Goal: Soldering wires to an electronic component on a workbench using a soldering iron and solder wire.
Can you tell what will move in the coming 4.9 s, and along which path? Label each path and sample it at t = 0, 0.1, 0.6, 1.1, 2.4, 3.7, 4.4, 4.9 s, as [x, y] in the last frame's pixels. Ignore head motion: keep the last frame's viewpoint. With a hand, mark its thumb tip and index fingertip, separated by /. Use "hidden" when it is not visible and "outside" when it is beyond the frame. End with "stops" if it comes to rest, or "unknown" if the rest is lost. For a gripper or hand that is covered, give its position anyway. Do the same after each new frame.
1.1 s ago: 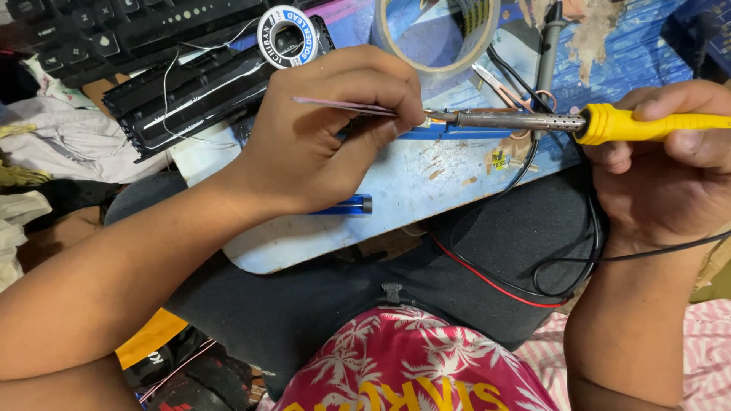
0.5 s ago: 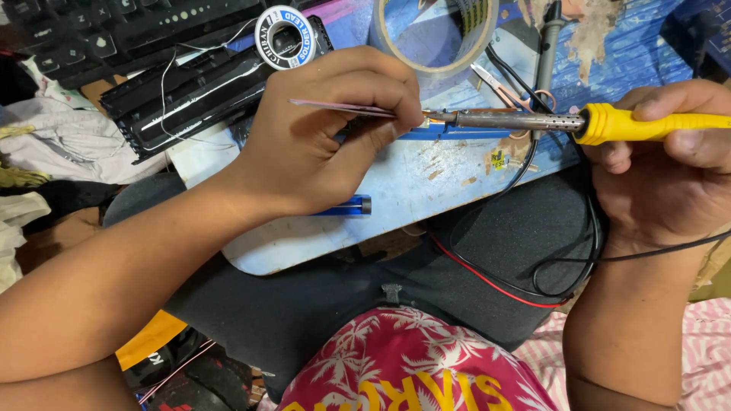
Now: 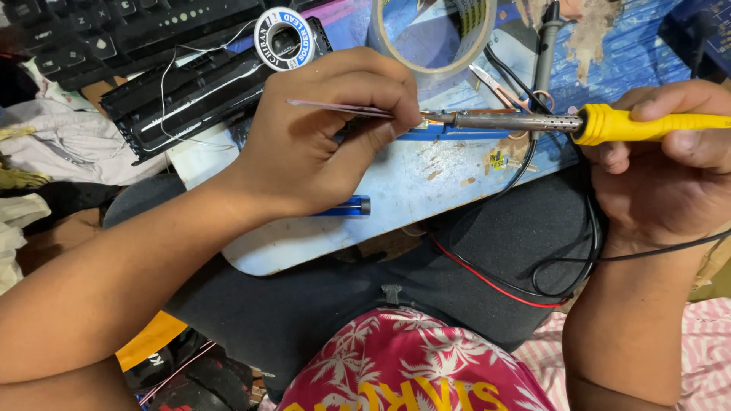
pink tweezers: [358, 110] [359, 110] [358, 114] [357, 156] [369, 194] stops
left hand: [398, 118]/[411, 124] [397, 118]/[411, 123] [400, 118]/[412, 127] [402, 129]/[419, 141] [388, 189]/[409, 171] [389, 192]/[407, 175] stops

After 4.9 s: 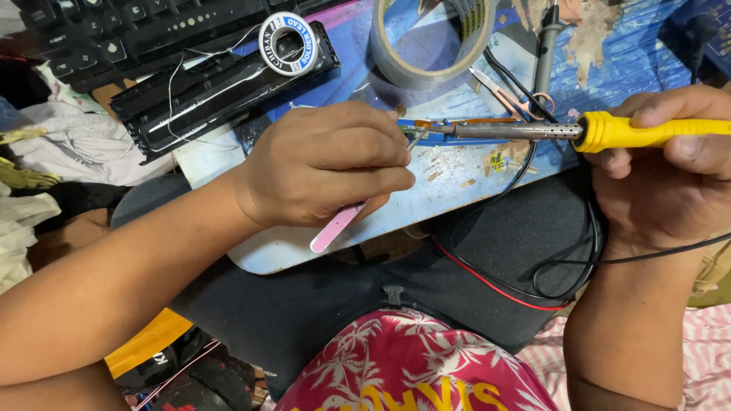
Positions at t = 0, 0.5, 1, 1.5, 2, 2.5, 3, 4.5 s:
pink tweezers: [368, 193] [368, 193] [367, 193] [368, 192] [366, 190] [365, 188] [363, 189] [359, 179]
left hand: [386, 197]/[407, 178] [391, 192]/[406, 175] [386, 196]/[407, 176] [386, 194]/[408, 175] [391, 191]/[405, 175] [393, 186]/[404, 174] [395, 181]/[405, 174] [391, 151]/[414, 157]

